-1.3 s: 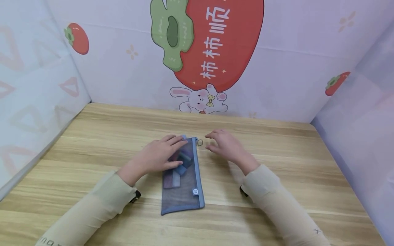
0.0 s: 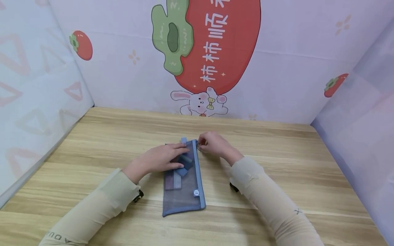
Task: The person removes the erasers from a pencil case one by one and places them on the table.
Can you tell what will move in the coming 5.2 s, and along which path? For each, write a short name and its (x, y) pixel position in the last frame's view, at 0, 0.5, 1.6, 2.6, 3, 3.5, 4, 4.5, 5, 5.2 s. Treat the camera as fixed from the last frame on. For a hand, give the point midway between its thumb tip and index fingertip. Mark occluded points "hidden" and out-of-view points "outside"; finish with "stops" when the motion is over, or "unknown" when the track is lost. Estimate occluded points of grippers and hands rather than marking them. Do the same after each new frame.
right hand: (198, 147) (199, 147) (200, 152) (202, 162) (203, 165) (203, 167) (203, 171) (202, 175) (200, 182) (200, 185)

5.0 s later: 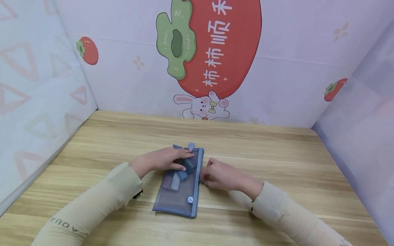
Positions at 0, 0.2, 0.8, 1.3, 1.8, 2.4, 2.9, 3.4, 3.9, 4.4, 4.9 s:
right hand: (204, 184) (203, 187) (202, 196) (202, 201) (203, 214) (204, 208) (209, 169) (204, 162) (202, 163) (196, 163) (195, 164)

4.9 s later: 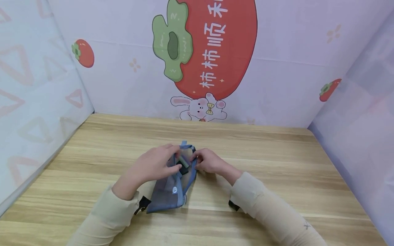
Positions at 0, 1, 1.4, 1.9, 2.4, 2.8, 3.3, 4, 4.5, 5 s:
right hand: (193, 165) (190, 162) (187, 161) (182, 159) (183, 160) (180, 161) (180, 162) (181, 165) (186, 166) (193, 163)

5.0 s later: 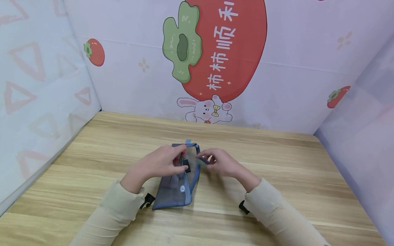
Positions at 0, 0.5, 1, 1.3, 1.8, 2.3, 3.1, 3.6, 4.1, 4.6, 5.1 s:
purple and green eraser: (203, 161) (210, 160) (218, 156) (225, 155) (233, 156) (237, 154) (237, 157) stops
right hand: (201, 163) (208, 162) (218, 157) (225, 156) (232, 157) (236, 155) (238, 157) (236, 158) (237, 157) (236, 156) (231, 154)

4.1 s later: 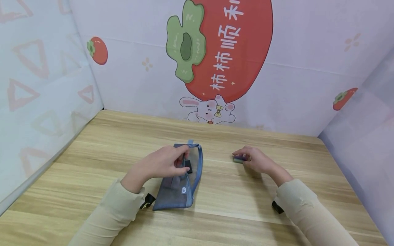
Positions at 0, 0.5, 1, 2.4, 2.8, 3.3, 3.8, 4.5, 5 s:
right hand: (239, 159) (239, 157) (234, 155) (203, 160) (199, 162) (194, 165) (191, 166) stops

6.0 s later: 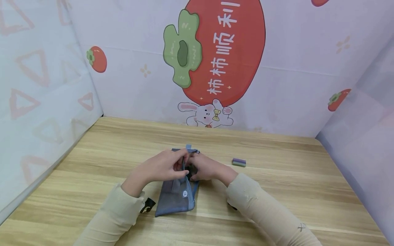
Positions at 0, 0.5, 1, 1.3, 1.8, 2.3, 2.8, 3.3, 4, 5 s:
dark blue-black eraser: (191, 171) (191, 172) (192, 172) (193, 172) (194, 173) (195, 170) (197, 169) (199, 169) (204, 168) (211, 168)
right hand: (187, 173) (188, 172) (189, 172) (190, 173) (192, 174) (195, 171) (198, 170) (200, 169) (205, 169) (212, 169)

